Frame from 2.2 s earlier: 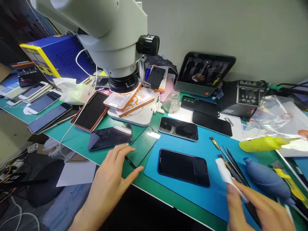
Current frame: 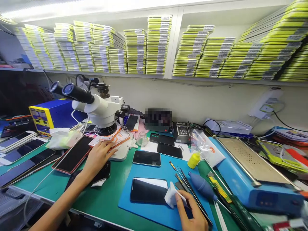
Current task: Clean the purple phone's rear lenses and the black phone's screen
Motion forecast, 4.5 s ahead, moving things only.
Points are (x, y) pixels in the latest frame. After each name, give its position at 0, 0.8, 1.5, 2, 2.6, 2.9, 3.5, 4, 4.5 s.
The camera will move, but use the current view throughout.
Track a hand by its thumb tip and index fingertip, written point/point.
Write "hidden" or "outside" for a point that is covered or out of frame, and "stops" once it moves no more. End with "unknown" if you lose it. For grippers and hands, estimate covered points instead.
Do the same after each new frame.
white cleaning cloth: (173, 195) (163, 196) (180, 212) (155, 213) (108, 189) (106, 178) (113, 176) stops
yellow squeeze bottle with needle tip: (194, 160) (194, 160) (194, 160) (194, 160) (196, 156) (179, 181) (146, 190) (146, 202) (153, 208)
left hand: (117, 149)/(115, 143) (134, 194)/(133, 175) (132, 191)/(134, 178) unknown
right hand: (177, 194)/(178, 191) (155, 224)/(155, 206) (189, 202)/(187, 198) (169, 205)/(170, 202) (193, 158)/(198, 154) (176, 185)/(181, 172) (143, 194)/(143, 183) (146, 205)/(143, 193) (152, 212)/(151, 199)

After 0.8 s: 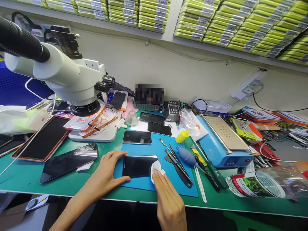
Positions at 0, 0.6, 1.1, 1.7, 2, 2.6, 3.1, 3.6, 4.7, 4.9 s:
white cleaning cloth: (156, 169) (171, 180) (150, 186) (98, 171) (94, 161) (103, 158) stops
yellow squeeze bottle with needle tip: (182, 136) (182, 136) (182, 136) (186, 133) (172, 156) (140, 167) (141, 177) (148, 181) (170, 176) (169, 171)
right hand: (149, 191)/(149, 179) (180, 172)/(176, 168) (163, 178)/(163, 175) (184, 134)/(188, 131) (170, 160)/(174, 148) (137, 171)/(137, 161) (140, 180)/(138, 170) (146, 185)/(145, 174) (167, 180)/(170, 169) (165, 174)/(168, 165)

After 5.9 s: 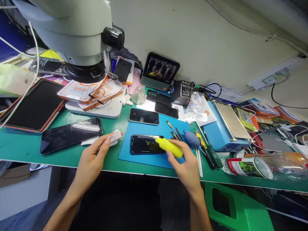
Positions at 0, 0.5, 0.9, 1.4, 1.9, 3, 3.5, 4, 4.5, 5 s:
white cleaning cloth: (114, 137) (119, 136) (128, 131) (175, 169) (169, 145) (163, 138) (163, 152) (154, 149) (161, 149) (158, 147)
yellow squeeze bottle with needle tip: (170, 148) (204, 122) (192, 121) stops
left hand: (111, 139)/(113, 135) (116, 138)/(115, 135) (127, 140)/(128, 132) (166, 198)/(173, 161) (138, 154)/(134, 127) (139, 150)/(132, 125) (141, 152)/(133, 123) (141, 153)/(133, 124) (140, 153)/(132, 124) (135, 153)/(135, 131)
right hand: (167, 149)/(169, 141) (203, 121)/(204, 117) (203, 127)/(210, 120) (171, 168)/(169, 165) (163, 155)/(165, 147) (155, 153)/(157, 143) (157, 168)/(158, 157) (147, 165)/(147, 156) (153, 163)/(154, 153) (148, 164)/(148, 155)

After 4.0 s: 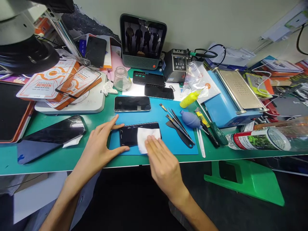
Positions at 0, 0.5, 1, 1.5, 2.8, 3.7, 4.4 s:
white cleaning cloth: (147, 138) (155, 136) (150, 135) (138, 139) (123, 132) (119, 127) (121, 137)
left hand: (130, 145)/(117, 114) (129, 144)/(117, 115) (124, 145)/(121, 122) (116, 137)/(115, 117) (115, 136)/(114, 117) (102, 131)/(105, 122) (101, 129)/(103, 122)
right hand: (142, 155)/(138, 146) (147, 152)/(146, 143) (142, 154)/(140, 145) (132, 157)/(127, 149) (122, 148)/(119, 136) (116, 147)/(111, 137) (117, 152)/(112, 144)

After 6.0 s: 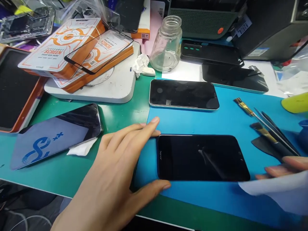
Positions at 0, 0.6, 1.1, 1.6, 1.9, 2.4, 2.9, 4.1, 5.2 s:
white cleaning cloth: hidden (241, 174) (212, 175) (203, 168) (172, 162) (170, 159) (170, 163) (164, 149) (163, 139)
left hand: (169, 176)/(157, 120) (168, 189)/(157, 126) (169, 190)/(161, 128) (130, 166)/(149, 126) (129, 162)/(147, 123) (124, 162)/(139, 120) (124, 161)/(139, 120) (125, 160)/(140, 119) (125, 158)/(139, 123)

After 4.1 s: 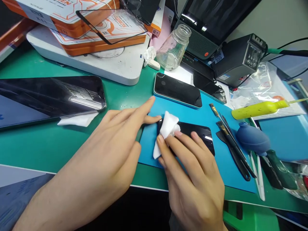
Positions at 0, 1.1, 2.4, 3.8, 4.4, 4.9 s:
white cleaning cloth: (167, 131) (168, 122) (169, 124) (166, 131) (161, 119) (184, 137)
left hand: (133, 136)/(158, 98) (134, 134)/(156, 102) (127, 143)/(156, 103) (128, 143)/(156, 104) (128, 145)/(156, 104) (127, 135)/(158, 101)
right hand: (167, 164)/(160, 147) (169, 144)/(159, 126) (172, 145)/(162, 130) (164, 158)/(156, 142) (157, 152)/(152, 134) unknown

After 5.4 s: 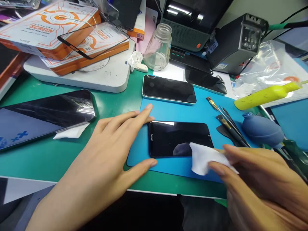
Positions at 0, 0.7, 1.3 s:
white cleaning cloth: (208, 160) (154, 154) (197, 153)
left hand: (149, 150)/(154, 107) (133, 142)/(149, 106) (134, 143)/(149, 106)
right hand: (211, 169)/(225, 147) (161, 154)/(152, 164) (195, 153)/(192, 162)

